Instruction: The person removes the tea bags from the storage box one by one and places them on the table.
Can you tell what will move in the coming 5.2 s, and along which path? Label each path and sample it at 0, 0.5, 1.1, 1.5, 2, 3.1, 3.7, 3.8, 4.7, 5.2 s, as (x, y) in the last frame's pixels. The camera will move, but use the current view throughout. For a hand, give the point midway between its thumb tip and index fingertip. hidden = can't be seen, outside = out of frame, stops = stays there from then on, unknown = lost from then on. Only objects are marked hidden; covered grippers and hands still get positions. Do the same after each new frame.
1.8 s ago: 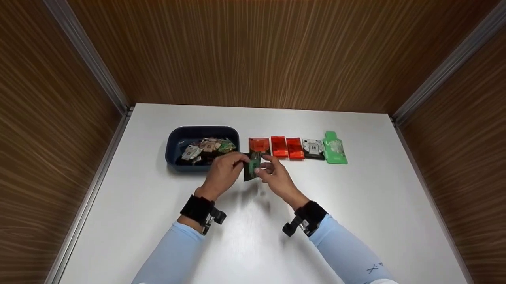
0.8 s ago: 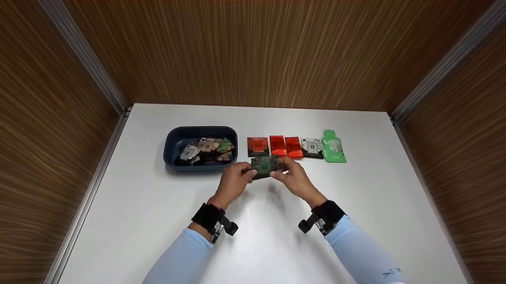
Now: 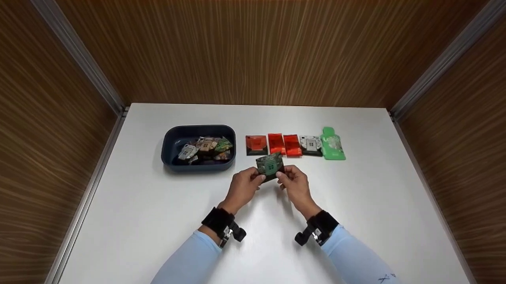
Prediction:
dark green tea bag: (270, 166) (278, 163) (335, 147) (353, 147) stops
white and black tea bag: (187, 153) (187, 153) (187, 153) (187, 153) (187, 153) (187, 153) (187, 153) (187, 153) (194, 148) (207, 136)
left hand: (267, 177) (270, 175) (266, 184) (264, 185) (264, 186) (248, 173) (203, 141) (193, 139) (199, 152) (208, 133)
right hand: (283, 170) (291, 167) (347, 152) (365, 150) (367, 154) (333, 156) (294, 156) (290, 156) (282, 163) (277, 161)

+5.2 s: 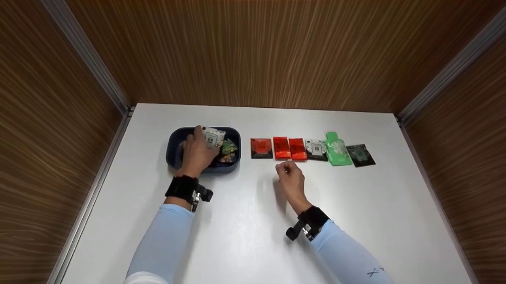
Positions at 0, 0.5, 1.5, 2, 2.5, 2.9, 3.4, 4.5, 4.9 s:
white and black tea bag: (213, 139) (249, 155) (258, 175) stops
left hand: (214, 135) (250, 150) (256, 178) (258, 177) (258, 176) (257, 176) (258, 176) (256, 165) (233, 138)
right hand: (282, 165) (266, 159) (275, 179) (275, 177) (275, 175) (274, 175) (275, 176) (274, 172) (272, 164)

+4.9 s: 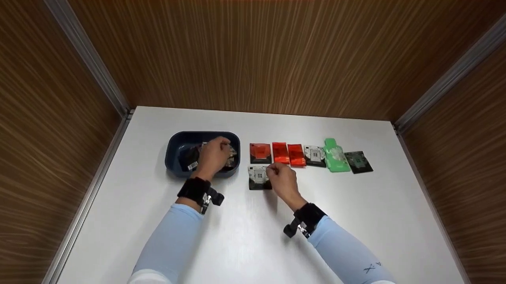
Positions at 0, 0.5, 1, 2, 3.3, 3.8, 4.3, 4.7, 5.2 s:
beige and black tea bag: (213, 149) (217, 146) (215, 147) (240, 143) (277, 185) (288, 180) (283, 177) stops
left hand: (233, 142) (217, 145) (213, 143) (236, 142) (267, 194) (266, 201) stops
right hand: (271, 169) (270, 172) (271, 175) (271, 167) (288, 185) (299, 179) stops

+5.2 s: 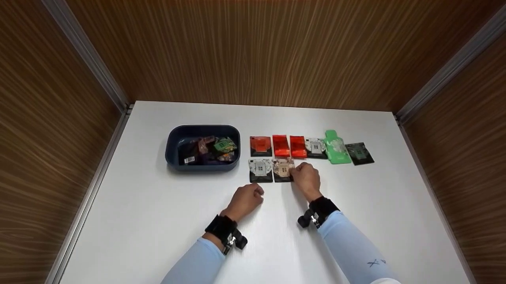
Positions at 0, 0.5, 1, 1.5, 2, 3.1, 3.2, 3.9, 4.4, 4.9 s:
light green and black tea bag: (225, 146) (225, 146) (225, 146) (225, 145) (226, 144) (216, 138) (216, 136) (252, 156) (261, 168) (260, 174)
left hand: (265, 194) (266, 194) (260, 175) (236, 141) (224, 140) (214, 136) (215, 135) (248, 156) (259, 166) (260, 168)
right hand: (297, 170) (299, 169) (288, 166) (272, 162) (268, 168) (270, 172) (270, 171) (268, 161) (270, 163) (269, 168)

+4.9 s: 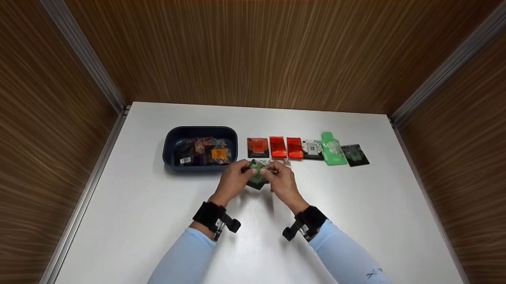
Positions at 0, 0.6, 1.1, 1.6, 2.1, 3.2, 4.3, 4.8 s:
light green and black tea bag: (258, 174) (262, 166) (265, 166) (279, 169) (305, 173) (303, 171) stops
left hand: (258, 169) (259, 171) (264, 175) (266, 179) (269, 194) (268, 197) (267, 196) (267, 190)
right hand: (266, 169) (272, 170) (277, 171) (291, 172) (317, 175) (317, 176) (311, 169) (305, 167)

